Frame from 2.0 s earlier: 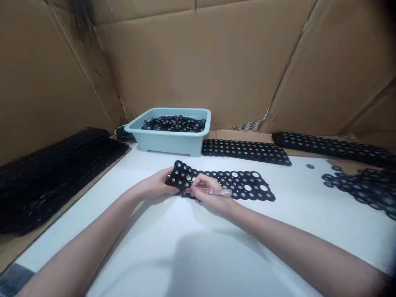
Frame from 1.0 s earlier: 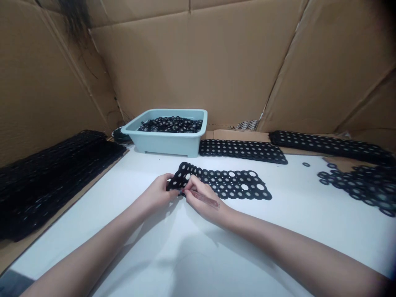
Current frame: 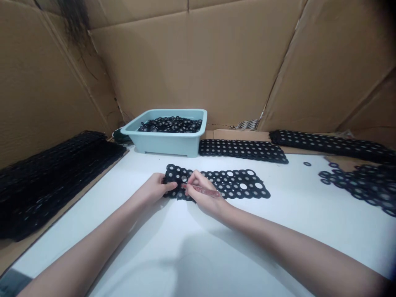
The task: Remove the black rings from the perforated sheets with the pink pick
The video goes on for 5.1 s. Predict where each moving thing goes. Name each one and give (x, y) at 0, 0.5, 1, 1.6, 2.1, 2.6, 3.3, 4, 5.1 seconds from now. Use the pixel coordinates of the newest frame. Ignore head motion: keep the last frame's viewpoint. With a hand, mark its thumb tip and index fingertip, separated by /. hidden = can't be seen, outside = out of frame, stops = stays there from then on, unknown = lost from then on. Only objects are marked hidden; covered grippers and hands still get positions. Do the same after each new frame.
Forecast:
pink pick: (202, 190) (216, 185) (201, 198) (205, 204) (262, 163) (306, 174) (370, 191) (235, 199) (234, 205)
left hand: (179, 185)/(177, 188) (180, 192)/(183, 191) (189, 199)/(191, 200) (186, 189)/(191, 185) (181, 186)/(181, 186) (184, 196)/(185, 187) (184, 188)/(190, 178) (198, 201)/(194, 176) (198, 197)/(196, 189)
right hand: (190, 186)/(191, 187) (201, 174)/(199, 181) (188, 190)/(190, 196) (188, 200)/(185, 192) (248, 149)/(248, 153) (374, 187)/(388, 187) (341, 176)/(348, 177) (212, 195)/(214, 195) (211, 194)/(212, 197)

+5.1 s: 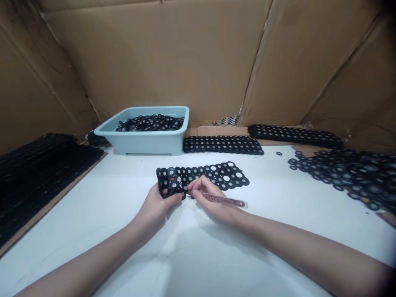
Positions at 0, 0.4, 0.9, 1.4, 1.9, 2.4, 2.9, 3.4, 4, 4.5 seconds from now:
black perforated sheet: (202, 175) (205, 175) (203, 177) (200, 180) (198, 181) (196, 179) (196, 175) (196, 174) (196, 174) (192, 178)
pink pick: (217, 199) (214, 200) (204, 233) (236, 167) (285, 151) (227, 171) (234, 162) (243, 153) (245, 154) (234, 158)
left hand: (182, 195)/(180, 187) (188, 201)/(188, 190) (191, 207)/(184, 207) (193, 204)/(192, 192) (170, 177)/(172, 178) (166, 175)/(168, 173) (166, 175)/(166, 174) (167, 177)/(167, 173) (166, 177)/(166, 172) (162, 174)/(161, 175)
right hand: (195, 191)/(196, 193) (197, 193)/(194, 193) (193, 207)/(188, 209) (235, 155)/(234, 162) (297, 155)/(294, 151) (226, 166)/(227, 165) (233, 159)/(234, 159) (239, 150)/(239, 154) (240, 150)/(242, 151) (230, 159)/(232, 157)

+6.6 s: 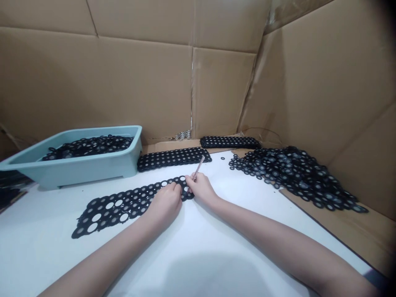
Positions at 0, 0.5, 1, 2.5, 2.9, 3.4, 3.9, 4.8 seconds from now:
black perforated sheet: (136, 202) (137, 202) (136, 202) (128, 202) (130, 205) (138, 205) stops
pink pick: (197, 172) (198, 171) (198, 171) (193, 172) (193, 171) (198, 170) (202, 169) (186, 193)
left hand: (179, 196)/(181, 197) (178, 195)/(179, 198) (178, 194)/(180, 197) (179, 189)/(172, 197) (164, 175)/(161, 184) (235, 199)/(230, 206) (189, 206)/(195, 202) (92, 215)/(95, 198)

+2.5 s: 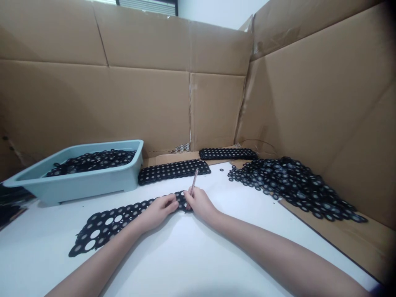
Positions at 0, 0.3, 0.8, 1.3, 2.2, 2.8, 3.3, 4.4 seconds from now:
black perforated sheet: (131, 217) (133, 220) (141, 220) (141, 220) (138, 221) (133, 225) (137, 221) (143, 218)
pink pick: (193, 185) (194, 184) (198, 183) (202, 182) (187, 207) (184, 209) (111, 223) (103, 225)
left hand: (180, 203)/(174, 211) (165, 188)/(162, 198) (234, 212)/(229, 219) (190, 220)/(196, 216) (93, 232)/(97, 213) (87, 231)/(95, 216) (80, 229)/(92, 219) (79, 222)/(88, 226)

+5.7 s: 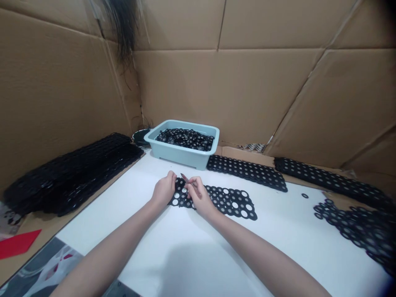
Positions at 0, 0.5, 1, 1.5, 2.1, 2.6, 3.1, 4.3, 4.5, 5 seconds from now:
pink pick: (191, 186) (189, 191) (189, 193) (193, 190) (187, 197) (188, 195) (188, 199) (190, 198) (192, 199) (195, 193)
left hand: (175, 176)/(176, 179) (173, 184)/(174, 183) (173, 186)/(173, 180) (172, 186)/(172, 185) (169, 191)/(171, 184) (169, 192)/(170, 188) (166, 198)/(169, 187) (178, 185)/(173, 190) stops
right hand: (190, 185)/(190, 184) (191, 186)/(193, 193) (189, 190)/(189, 189) (192, 186)/(193, 187) (187, 193)/(187, 193) (186, 194)/(186, 193) (184, 196)/(182, 199) (187, 192)/(188, 197) (187, 195)/(189, 199) (195, 189)/(196, 193)

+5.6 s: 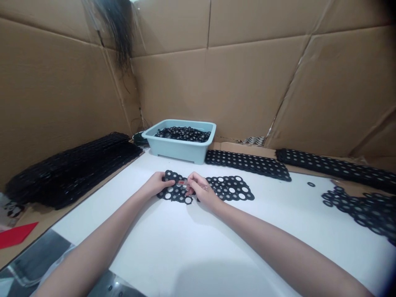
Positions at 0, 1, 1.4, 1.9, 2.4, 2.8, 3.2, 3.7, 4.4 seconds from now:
pink pick: (192, 184) (189, 188) (194, 182) (192, 183) (191, 183) (200, 178) (198, 180) (197, 184) (199, 180)
left hand: (175, 182)/(170, 182) (174, 176)/(174, 178) (171, 173)/(172, 178) (176, 178)/(174, 180) (174, 175)/(174, 180) (168, 166)/(172, 179) (168, 166)/(173, 179) (169, 166)/(173, 178) (171, 181)/(176, 178)
right hand: (188, 179)/(190, 185) (186, 184)/(187, 189) (191, 176)/(192, 183) (188, 179)/(189, 184) (188, 178)/(188, 183) (198, 173)/(197, 179) (194, 172)/(197, 181) (193, 175)/(196, 184) (195, 171)/(197, 182)

